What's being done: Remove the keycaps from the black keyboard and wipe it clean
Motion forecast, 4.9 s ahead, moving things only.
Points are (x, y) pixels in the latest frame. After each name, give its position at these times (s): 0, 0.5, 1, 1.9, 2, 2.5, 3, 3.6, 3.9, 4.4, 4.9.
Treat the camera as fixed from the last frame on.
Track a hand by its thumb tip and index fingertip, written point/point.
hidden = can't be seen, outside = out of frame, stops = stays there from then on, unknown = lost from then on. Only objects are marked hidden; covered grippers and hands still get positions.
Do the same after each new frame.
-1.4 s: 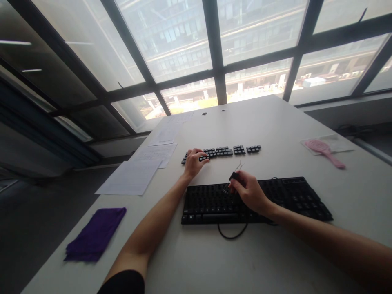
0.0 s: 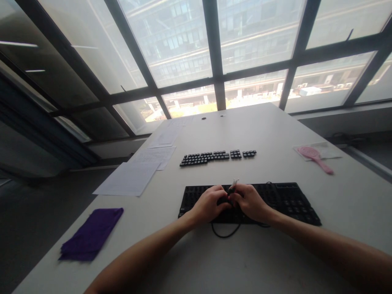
black wire keycap puller: (231, 190) (234, 184) (239, 178) (236, 181) (236, 181) (236, 181) (235, 181) (236, 181) (235, 181) (237, 181) (232, 188)
black keycap: hidden (227, 192) (213, 168) (204, 161) (204, 161) (205, 163) (204, 162) (203, 161) (203, 161) hidden hidden
left hand: (230, 206)/(229, 202) (227, 202)/(230, 190) (215, 172)/(215, 169) (210, 163)/(209, 163) (210, 163)/(210, 161) (210, 164)/(211, 162) (209, 164)/(210, 162) (209, 163)/(208, 161) (209, 163)/(208, 161) (217, 173)/(220, 174) (227, 200)/(234, 201)
right hand: (232, 194)/(231, 199) (232, 188)/(232, 191) (234, 180)/(235, 184) (232, 183)/(233, 188) (233, 183)/(233, 187) (232, 184)/(233, 188) (232, 185)/(232, 189) (232, 184)/(233, 188) (232, 184)/(233, 189) (234, 183)/(235, 188) (233, 193)/(234, 197)

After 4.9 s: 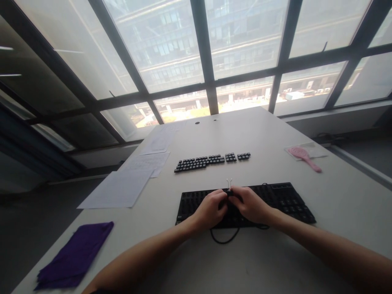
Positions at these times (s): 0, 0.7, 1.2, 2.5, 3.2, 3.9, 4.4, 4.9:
black wire keycap puller: (230, 192) (235, 188) (236, 183) (235, 183) (235, 186) (240, 194) (243, 186) (243, 186)
black keycap: hidden (229, 198) (230, 194) (203, 165) hidden hidden hidden hidden
black keycap: hidden hidden hidden hidden hidden hidden (238, 197) (222, 179)
left hand: (225, 204)/(232, 205) (232, 205)/(233, 201) (230, 198)/(233, 197) (207, 166)/(207, 166) (227, 196)/(233, 197) (239, 211)/(237, 206) (235, 203)/(240, 200) (223, 183)/(223, 180)
right hand: (231, 197)/(232, 201) (233, 192)/(233, 196) (233, 186)/(234, 187) (232, 187)/(233, 190) (235, 191)/(236, 195) (241, 197)/(240, 202) (240, 190)/(241, 194) (240, 190)/(241, 193)

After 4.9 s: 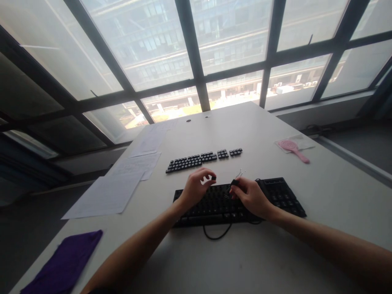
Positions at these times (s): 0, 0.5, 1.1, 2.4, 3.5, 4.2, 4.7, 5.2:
black wire keycap puller: (235, 183) (234, 183) (237, 182) (238, 187) (239, 179) (240, 178) (245, 182) (251, 185)
black keycap: (214, 177) (203, 167) (199, 162) hidden hidden hidden hidden hidden
black keycap: hidden hidden hidden (234, 197) (205, 164) (203, 161) hidden hidden
left hand: (215, 181)/(215, 178) (206, 167)/(206, 168) (204, 162)/(204, 162) (235, 202)/(235, 196) (209, 166)/(210, 165) (207, 163)/(207, 161) (236, 197)/(241, 198) (237, 199)/(241, 200)
right hand: (232, 187)/(232, 190) (231, 187)/(233, 191) (234, 185)/(234, 188) (237, 191)/(238, 195) (236, 182)/(238, 187) (237, 182)/(239, 187) (245, 187)/(246, 191) (250, 190)/(251, 195)

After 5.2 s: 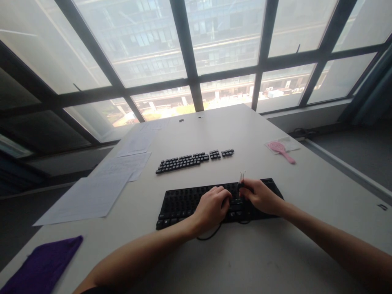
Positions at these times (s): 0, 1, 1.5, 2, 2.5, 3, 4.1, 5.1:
black wire keycap puller: (241, 185) (248, 180) (247, 179) (246, 179) (246, 179) (250, 175) (247, 179) (256, 184)
wide black keycap: hidden (232, 199) (207, 165) (205, 161) stops
left hand: (227, 200)/(231, 201) (233, 204)/(233, 200) (207, 167)/(207, 166) (205, 163)/(206, 162) (204, 163)/(206, 162) (219, 175)/(222, 174) (247, 205)/(245, 193) (249, 198)/(249, 194)
right hand: (240, 190)/(241, 195) (244, 181)/(245, 185) (243, 181)/(243, 186) (242, 182)/(243, 187) (242, 183)/(243, 188) (247, 178)/(247, 183) (247, 183)/(249, 189) (253, 186)/(252, 189)

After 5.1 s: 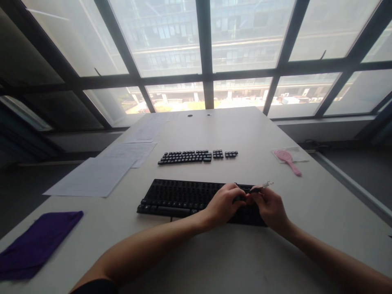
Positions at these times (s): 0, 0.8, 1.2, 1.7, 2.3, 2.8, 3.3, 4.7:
black wire keycap puller: (255, 190) (267, 181) (264, 181) (263, 181) (263, 182) (253, 191) (265, 184) (266, 181)
black keycap: (244, 197) (239, 180) (228, 163) (227, 159) stops
black keycap: hidden hidden hidden hidden hidden hidden (253, 197) (233, 158)
left hand: (246, 203)/(247, 199) (240, 183)/(240, 179) (229, 164)/(231, 163) (228, 160)/(230, 159) (239, 170)/(245, 168) (245, 193)/(251, 194) (252, 203)/(253, 203) (233, 160)/(235, 161)
right hand: (252, 192)/(250, 195) (263, 180)/(262, 187) (262, 182)/(260, 189) (260, 182)/(259, 189) (260, 185)/(262, 192) (255, 196)/(252, 199) (261, 187)/(260, 192) (262, 181)/(261, 189)

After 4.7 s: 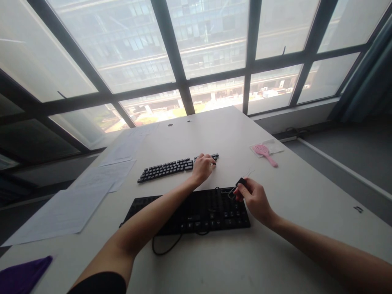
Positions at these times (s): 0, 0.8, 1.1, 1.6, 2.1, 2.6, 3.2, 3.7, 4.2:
black wire keycap puller: (241, 182) (241, 179) (237, 190) (238, 194) (243, 195) (246, 188) (245, 189) (247, 187) (249, 185)
black keycap: hidden hidden hidden hidden (239, 204) (239, 198) (239, 199) (218, 166) (215, 161)
left hand: (215, 165)/(216, 165) (222, 176)/(224, 177) (231, 201)/(233, 204) (230, 202)/(233, 204) (240, 212)/(239, 207) (238, 206)/(240, 202) (236, 207)/(242, 208) (219, 167)/(221, 167) (218, 163)/(218, 163)
right hand: (237, 183)/(239, 191) (238, 182)/(239, 187) (237, 195)/(238, 200) (239, 198)/(239, 204) (242, 198)/(241, 202) (242, 189)/(244, 196) (241, 191)/(242, 196) (242, 190)/(244, 196) (245, 187)/(247, 193)

